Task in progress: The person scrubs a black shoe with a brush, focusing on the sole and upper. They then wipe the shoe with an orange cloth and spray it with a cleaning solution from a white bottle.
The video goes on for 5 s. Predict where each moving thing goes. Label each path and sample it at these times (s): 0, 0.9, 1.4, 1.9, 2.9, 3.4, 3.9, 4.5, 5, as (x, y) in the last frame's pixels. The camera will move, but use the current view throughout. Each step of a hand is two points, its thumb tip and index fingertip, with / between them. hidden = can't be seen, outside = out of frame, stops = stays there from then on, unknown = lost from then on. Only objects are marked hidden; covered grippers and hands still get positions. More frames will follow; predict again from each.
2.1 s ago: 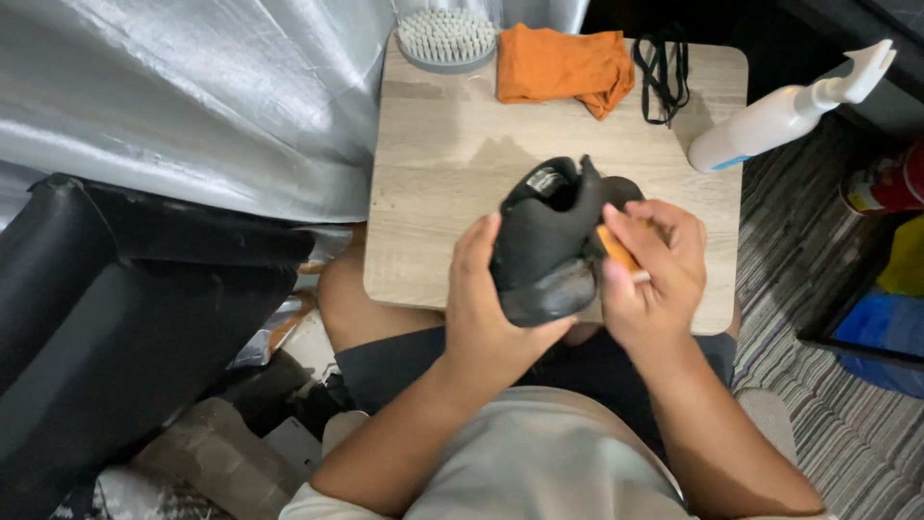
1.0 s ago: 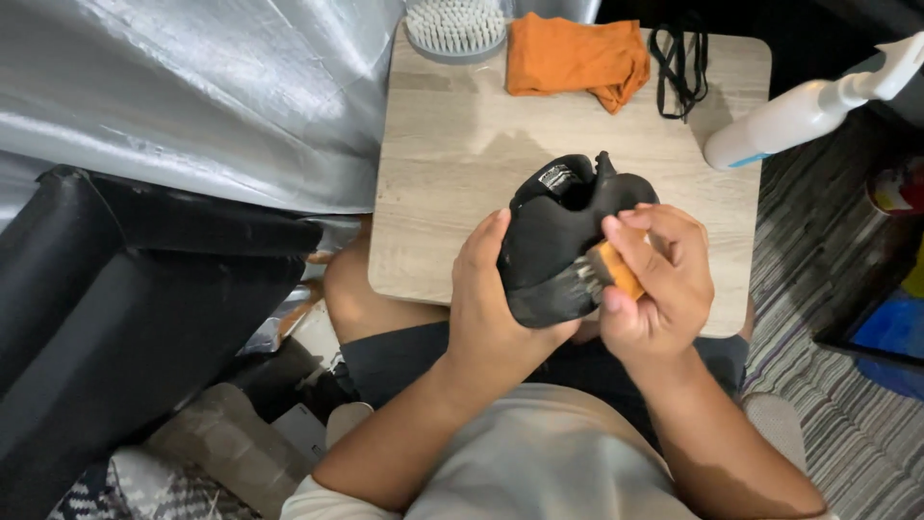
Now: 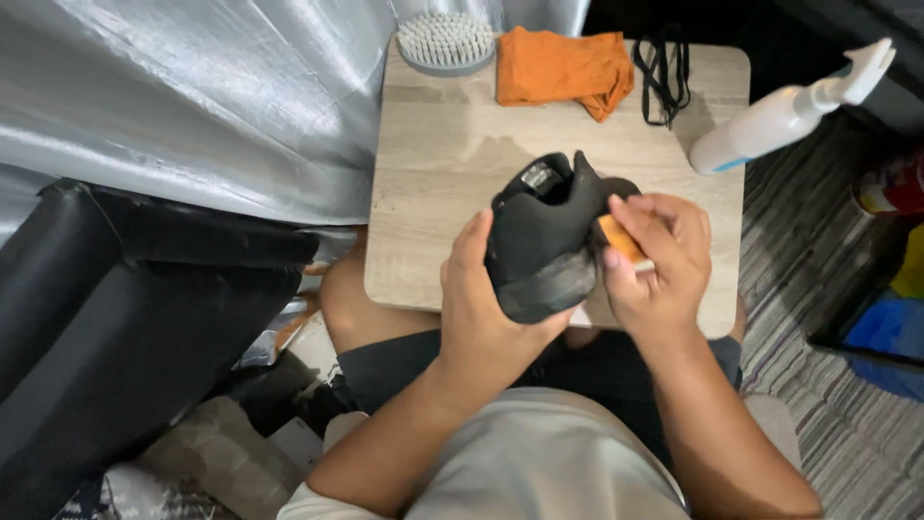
black sneaker: (550, 235) (548, 226) (553, 233) (539, 216) (489, 230) (480, 234) (481, 226) (480, 241) (487, 223)
small wooden scrub brush: (621, 241) (603, 253) (596, 274) (647, 197) (648, 198) (620, 217) (538, 269) (613, 227) (507, 259)
left hand: (571, 301)/(483, 217) (566, 295)/(481, 211) (565, 299)/(483, 216) (539, 281)/(458, 188) (446, 300)/(385, 193) (434, 288)/(396, 188) (440, 276)/(404, 182) (431, 284)/(400, 194) (446, 304)/(403, 211)
right hand: (608, 252)/(613, 204) (606, 272)/(600, 214) (602, 306)/(589, 232) (669, 203)/(641, 169) (658, 174)/(663, 209) (645, 230)/(600, 189) (513, 298)/(528, 242) (618, 239)/(603, 190) (447, 276)/(467, 229)

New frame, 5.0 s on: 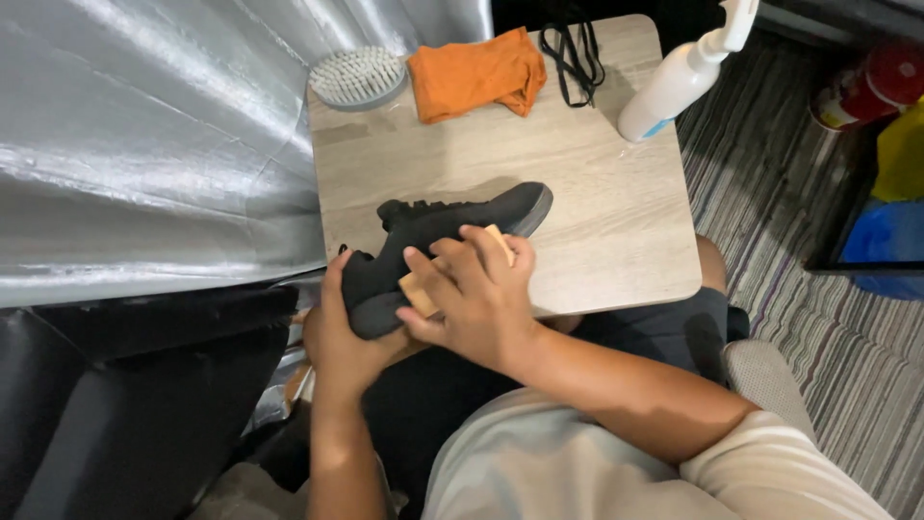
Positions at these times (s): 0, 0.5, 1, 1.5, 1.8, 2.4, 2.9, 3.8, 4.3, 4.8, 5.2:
black sneaker: (436, 240) (433, 246) (437, 241) (437, 245) (433, 241) (436, 252) (466, 230) (509, 269) (510, 259) (502, 264) (491, 250)
small wooden scrub brush: (453, 273) (449, 291) (475, 269) (512, 218) (463, 274) (514, 209) (406, 362) (584, 322) (589, 262) (565, 260) (541, 329)
left hand: (415, 327)/(351, 248) (438, 327)/(345, 256) (446, 319)/(348, 252) (445, 318)/(346, 257) (444, 316)/(343, 263) (445, 323)/(349, 263) (438, 313)/(367, 268) (561, 329)/(471, 237) (557, 308)/(461, 241) (540, 305)/(444, 247) (530, 316)/(451, 255)
right hand: (400, 304)/(407, 254) (421, 323)/(446, 286) (441, 314)/(470, 268) (473, 264)/(498, 222) (432, 322)/(460, 272) (483, 242)/(504, 203) (362, 429)/(392, 355) (616, 363)/(570, 243) (626, 288)/(566, 220) (605, 269)/(552, 214) (517, 394)/(498, 305)

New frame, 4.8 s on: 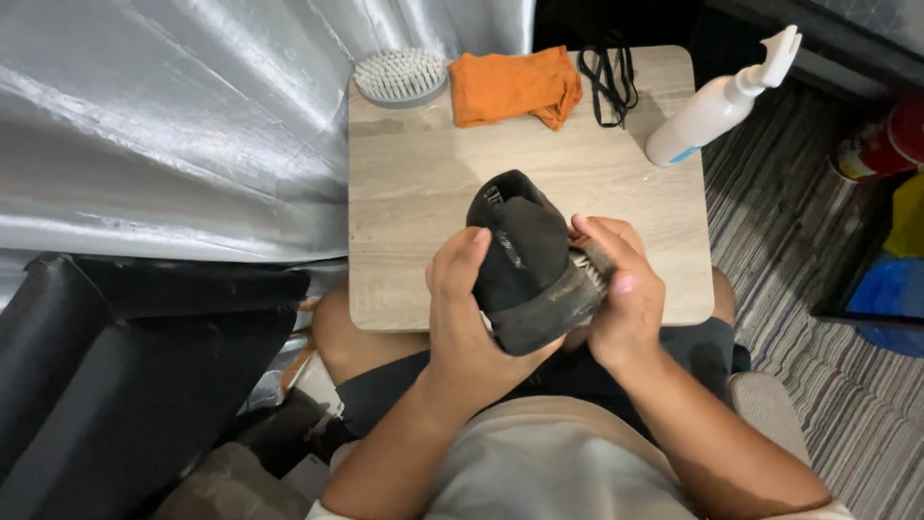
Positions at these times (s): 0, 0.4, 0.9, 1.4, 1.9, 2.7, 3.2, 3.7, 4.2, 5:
black sneaker: (530, 261) (521, 247) (520, 269) (504, 252) (509, 252) (497, 250) (471, 259) (436, 254) (396, 257) (391, 257)
small wooden scrub brush: (591, 264) (566, 325) (593, 320) (592, 275) (575, 338) (551, 335) (529, 284) (517, 240) (446, 285) (440, 302)
left hand: (560, 306)/(478, 238) (551, 315)/(484, 247) (569, 328)/(479, 254) (550, 294)/(446, 236) (548, 311)/(461, 242) (537, 309)/(447, 242) (529, 311)/(419, 244) (482, 306)/(366, 237) (436, 310)/(327, 250) (430, 310)/(324, 264)
right hand: (631, 276)/(581, 221) (537, 384)/(525, 298) (605, 345)/(570, 263) (630, 280)/(575, 230) (575, 402)/(534, 317) (544, 398)/(504, 310) (554, 296)/(503, 220) (517, 247)/(506, 201) (469, 304)/(440, 236) (432, 324)/(427, 246)

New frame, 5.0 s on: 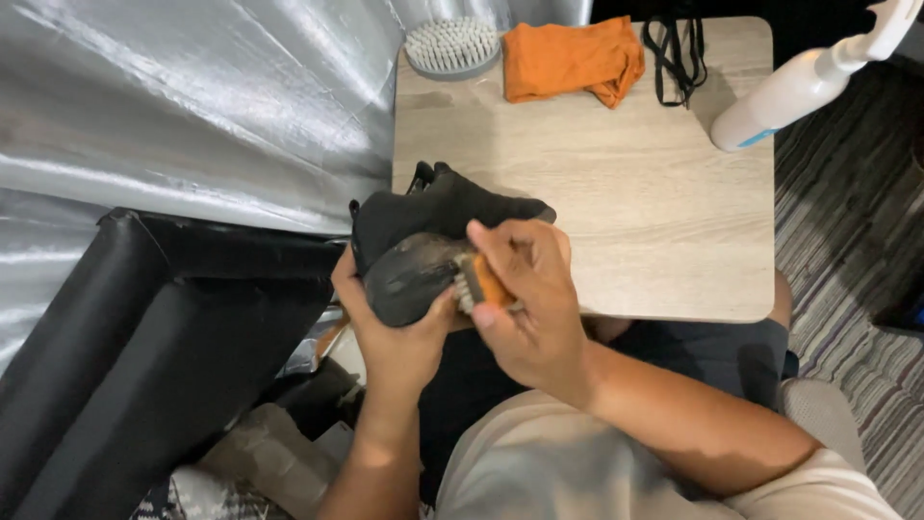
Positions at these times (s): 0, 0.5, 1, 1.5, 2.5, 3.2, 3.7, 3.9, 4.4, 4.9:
black sneaker: (433, 234) (429, 232) (428, 244) (439, 251) (437, 252) (478, 200) (491, 185) stops
small wooden scrub brush: (484, 282) (545, 213) (500, 253) (486, 282) (510, 272) (618, 167) (553, 213) (559, 210) (599, 178) (612, 172)
left hand: (471, 290)/(367, 238) (459, 286)/(359, 239) (437, 298)/(349, 250) (460, 318)/(360, 249) (439, 318)/(347, 251) (467, 254)/(421, 222) (480, 240)/(434, 202) (491, 238)/(448, 201) (489, 239)/(450, 202) (487, 238)/(441, 199)
right hand: (475, 304)/(473, 223) (537, 223)/(539, 176) (482, 271)/(478, 218) (471, 299)/(466, 227) (490, 303)/(485, 243) (623, 170)/(621, 136) (525, 235)/(537, 185) (528, 236)/(533, 196) (583, 190)/(592, 154) (590, 183)/(611, 137)

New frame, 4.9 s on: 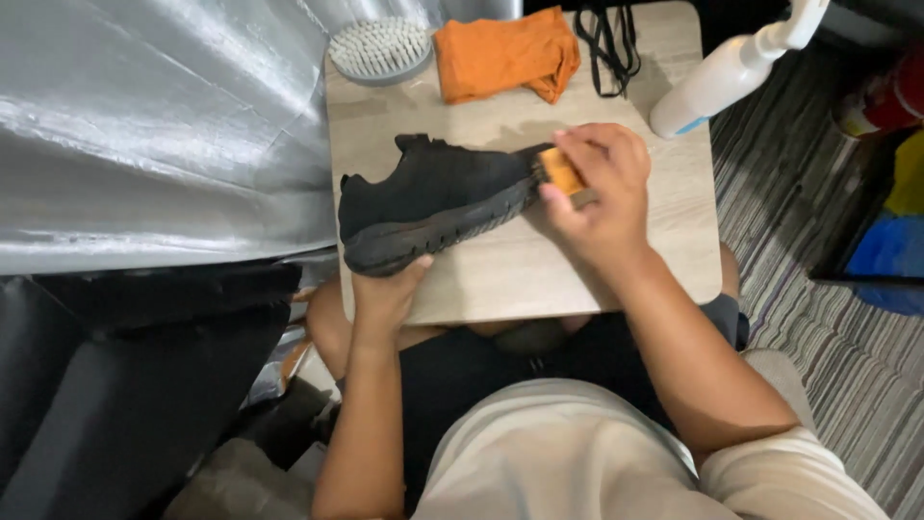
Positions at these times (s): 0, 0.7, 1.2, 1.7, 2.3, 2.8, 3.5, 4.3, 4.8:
black sneaker: (442, 199) (439, 190) (448, 199) (440, 187) (446, 202) (439, 196) (436, 198) (450, 196) (453, 182)
small wooden scrub brush: (560, 175) (483, 209) (578, 147) (436, 232) (571, 156) (493, 208) (491, 215) (498, 218) (444, 222)
left hand: (442, 249)/(391, 211) (446, 250)/(402, 217) (449, 254)/(402, 215) (452, 246)/(413, 213) (453, 250)/(390, 213) (447, 250)/(398, 217) (452, 258)/(390, 220) (462, 267)/(406, 228) (466, 266)/(398, 222)
right hand: (540, 188)/(555, 139) (429, 242)/(434, 197) (588, 145)/(575, 111) (398, 270)/(399, 219) (564, 170)/(569, 122) (456, 252)/(454, 205) (435, 248)/(438, 202) (446, 255)/(452, 208) (402, 266)/(408, 223)

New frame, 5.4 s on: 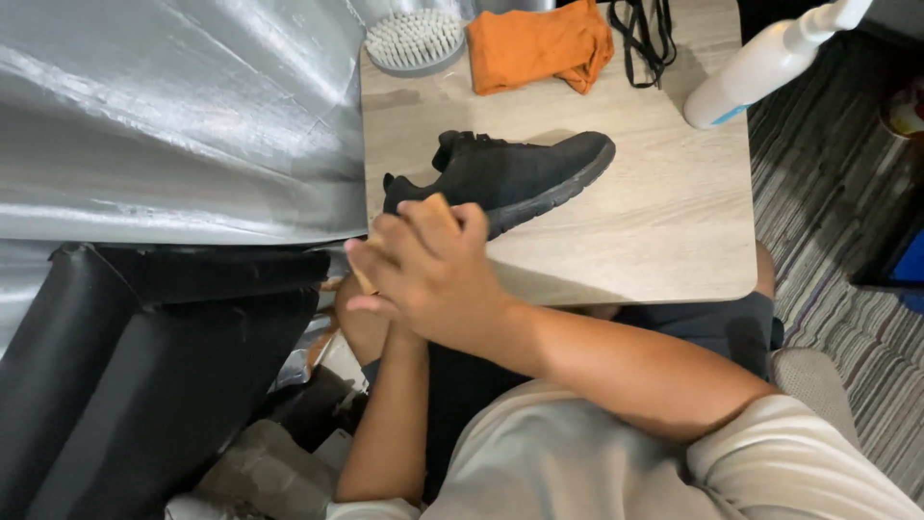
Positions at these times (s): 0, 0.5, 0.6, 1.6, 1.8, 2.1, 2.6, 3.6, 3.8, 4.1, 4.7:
black sneaker: (498, 183) (482, 190) (479, 192) (482, 195) (472, 187) (480, 180) (467, 188) (482, 188) (475, 191) (481, 189) (477, 178)
small wooden scrub brush: (404, 243) (534, 203) (524, 207) (600, 161) (527, 204) (481, 218) (550, 180) (602, 122) (552, 166) (598, 138) (478, 218)
left hand: (483, 258)/(428, 211) (477, 257)/(430, 214) (475, 258)/(424, 215) (488, 257)/(424, 215) (491, 252)/(427, 215) (478, 256)/(428, 221) (474, 246)/(422, 207) (468, 246)/(423, 208) (474, 248)/(422, 210) (474, 249)/(424, 210) (484, 253)/(435, 219)
right hand: (347, 307)/(356, 252) (471, 239)/(477, 198) (467, 245)/(472, 203) (540, 194)/(557, 145) (480, 234)/(490, 186) (436, 261)/(435, 213) (496, 206)/(499, 166) (606, 125)/(588, 96) (535, 189)/(527, 147) (606, 148)/(581, 112) (425, 259)/(437, 194)

